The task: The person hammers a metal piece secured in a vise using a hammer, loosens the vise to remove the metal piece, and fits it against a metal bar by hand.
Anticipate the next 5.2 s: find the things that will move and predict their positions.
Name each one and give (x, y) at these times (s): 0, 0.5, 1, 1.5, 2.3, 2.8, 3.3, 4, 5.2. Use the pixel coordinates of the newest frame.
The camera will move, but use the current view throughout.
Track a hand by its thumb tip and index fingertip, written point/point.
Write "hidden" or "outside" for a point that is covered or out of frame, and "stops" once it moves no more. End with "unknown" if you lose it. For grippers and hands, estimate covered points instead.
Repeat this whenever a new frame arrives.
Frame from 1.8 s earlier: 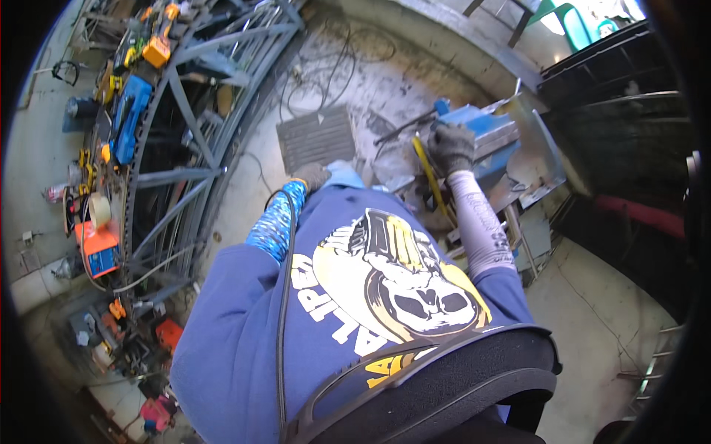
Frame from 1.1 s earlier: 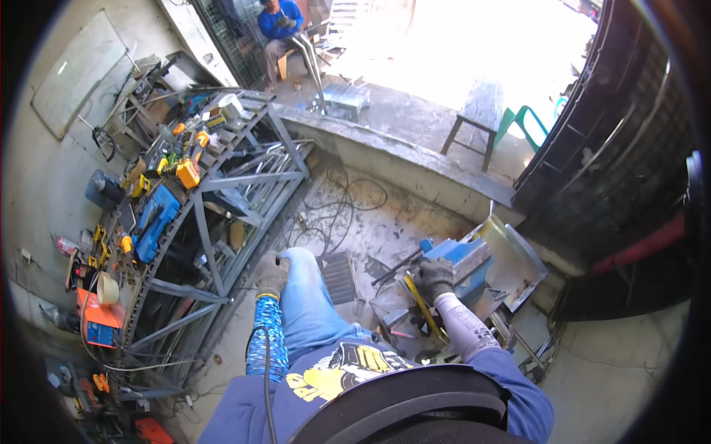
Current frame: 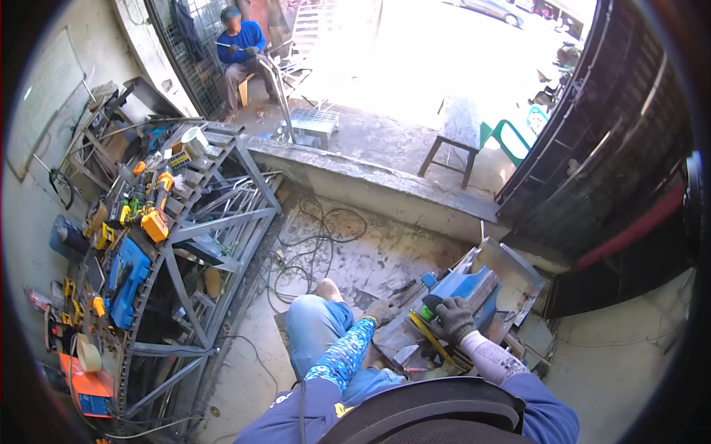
steel vise handle rod: (402, 293) (410, 301) (429, 288) (421, 294) (409, 303) (403, 304) (400, 302) (396, 300) (404, 307)
left hand: (398, 312)/(394, 309) (410, 310)/(403, 304) (422, 306)/(425, 295) (421, 307)/(424, 292) (403, 316)/(396, 310) (391, 322)/(383, 318) (390, 326)/(380, 324) (389, 322)/(380, 317) (396, 328)/(391, 319)
right hand: (435, 321)/(440, 312) (437, 324)/(438, 314) (436, 324)/(438, 316) (435, 324)/(438, 315) (435, 323)/(439, 315) (435, 323)/(439, 318) (434, 323)/(437, 315) (466, 302)/(473, 294) (434, 328)/(441, 316)

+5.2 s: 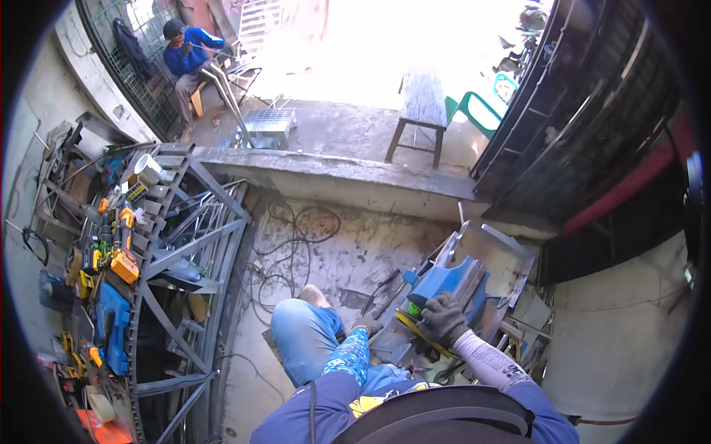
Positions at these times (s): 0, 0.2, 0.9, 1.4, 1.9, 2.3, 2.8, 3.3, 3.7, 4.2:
steel vise handle rod: (389, 300) (389, 299) (386, 296) (391, 289) (401, 273) (398, 277) (394, 283) (389, 288) (400, 278) (411, 271)
left hand: (384, 323)/(378, 314) (381, 321)/(375, 321) (378, 317)/(369, 322) (389, 310)/(380, 307) (406, 278)/(403, 275) (406, 288)/(404, 286) (427, 279)/(421, 261) (383, 278)/(381, 276) (410, 287)/(408, 284) (408, 278)/(407, 275)
right hand: (422, 325)/(427, 312) (419, 319)/(424, 313) (419, 316)/(424, 310) (417, 316)/(423, 297) (419, 318)/(432, 294) (422, 315)/(435, 291) (428, 321)/(429, 300) (420, 305)/(430, 299) (422, 303)/(431, 300) (418, 305)/(425, 302)

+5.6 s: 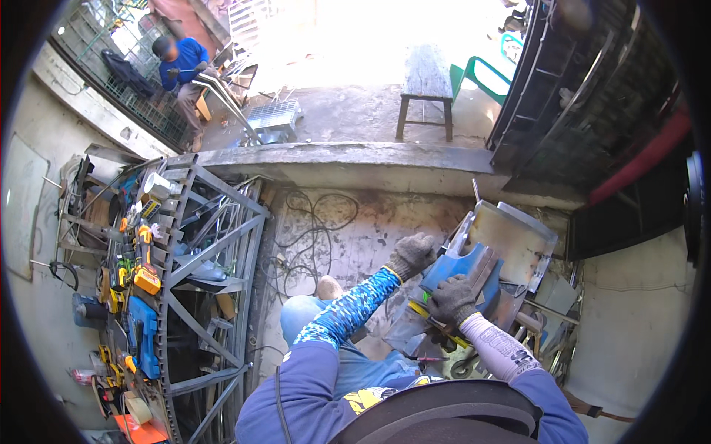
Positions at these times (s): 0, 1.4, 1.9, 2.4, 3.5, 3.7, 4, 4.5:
small folded sheet-metal piece: (460, 236) (460, 236) (453, 258) (441, 282) (431, 308) (437, 315) (436, 320) (470, 362)
steel vise handle rod: (442, 244) (419, 259) (429, 265) stops
left hand: (433, 251)/(428, 245) (398, 273)/(399, 265) (403, 294)/(406, 270) (420, 313)/(418, 305) (434, 356)/(423, 285) (427, 358)/(417, 291) (436, 359)/(443, 303) (413, 322)/(405, 301)
right hand: (431, 301)/(439, 300) (426, 301)/(442, 298) (439, 249)/(444, 258) (460, 255)/(434, 266) (459, 286)/(428, 273) (471, 294)/(432, 280) (463, 297)/(437, 281) (491, 356)/(473, 336)

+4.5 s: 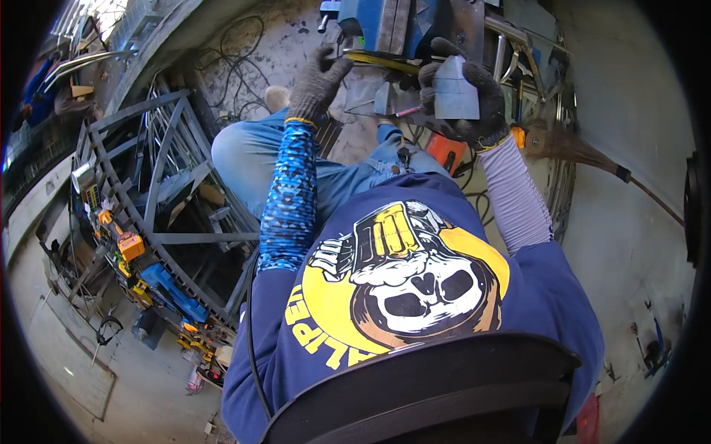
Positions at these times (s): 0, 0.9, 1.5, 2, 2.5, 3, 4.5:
small folded sheet-metal piece: (455, 91) (461, 118) (367, 69) (379, 83) (366, 79) (350, 76) (359, 80)
bent sheet-metal channel piece: (371, 101) (370, 92) (287, 75) (351, 54) (345, 58) (339, 63) (350, 59)
left hand: (355, 68)/(337, 53) (386, 102)/(375, 99) (313, 77)/(291, 87) (369, 81)/(335, 40) (372, 110)/(355, 35) (377, 106)/(334, 21) (368, 119)/(330, 40)
right hand: (474, 62)/(434, 44) (492, 81)/(431, 72) (397, 27)/(356, 21) (384, 34)/(342, 29) (347, 102)/(319, 47) (363, 66)/(323, 52) (374, 50)/(330, 62)

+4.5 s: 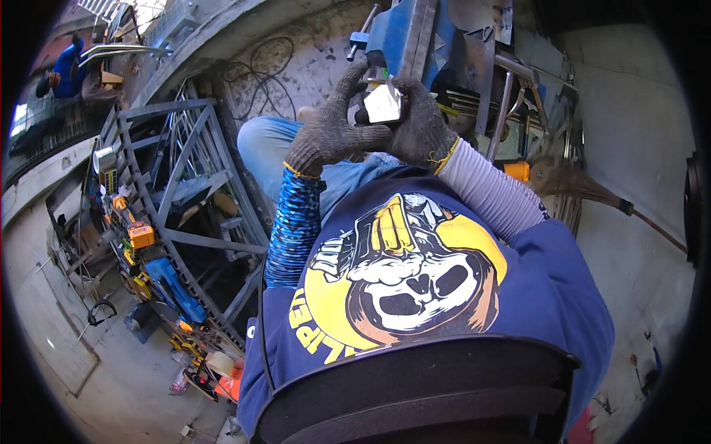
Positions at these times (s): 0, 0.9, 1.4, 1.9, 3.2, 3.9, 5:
small folded sheet-metal piece: (382, 105) (389, 111) (422, 184) (433, 127) (368, 172) (411, 203) (389, 173)
bent sheet-metal channel piece: (377, 85) hidden hidden (436, 110) hidden (417, 199) (395, 165)
left hand: (388, 139)/(361, 67) (402, 139)/(401, 69) (427, 196)/(423, 137) (340, 131)/(323, 102) (358, 149)/(354, 148) (356, 142)/(358, 128) (378, 185)/(406, 162)
right hand: (398, 80)/(360, 87) (397, 97)/(363, 102) (422, 165)/(403, 162) (444, 118)/(421, 115) (365, 172)/(368, 166) (421, 210)/(415, 189) (390, 173)/(396, 153)

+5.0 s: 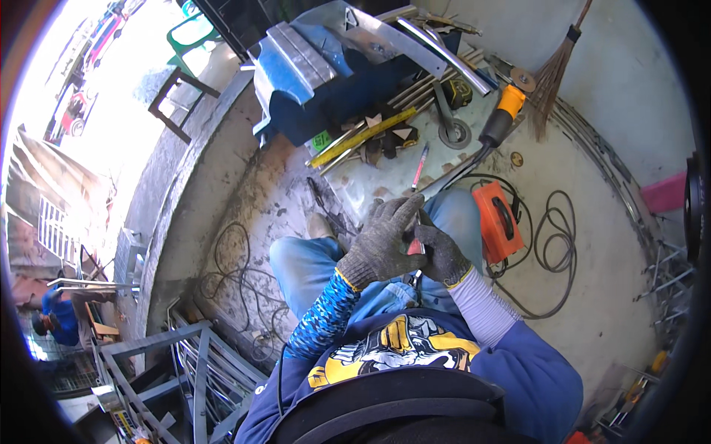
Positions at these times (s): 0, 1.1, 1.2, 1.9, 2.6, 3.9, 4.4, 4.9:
small folded sheet-metal piece: (418, 235) (414, 214) (412, 214) (434, 217) (473, 175) (426, 176) (425, 189) (426, 152)
bent sheet-metal channel piece: (413, 220) (370, 187) (356, 168) (297, 40) (293, 44) stops
long flat metal bar: (394, 39) (394, 39) (394, 39) (394, 39) (364, 20) (348, 100) (389, 106) (401, 67)
left hand: (419, 260)/(420, 198) (394, 210)/(368, 137) (387, 194)/(351, 114) (316, 51)/(290, 22) (409, 47)/(397, 30) (425, 217)/(430, 174) (401, 203)/(406, 173) (404, 170)/(411, 120)
right hand: (418, 231)/(402, 208) (432, 199)/(405, 190) (436, 198)/(407, 189) (456, 204)/(425, 195) (494, 162)/(472, 153) (445, 149)/(422, 142) (441, 163)/(403, 148) (455, 125)/(430, 112)

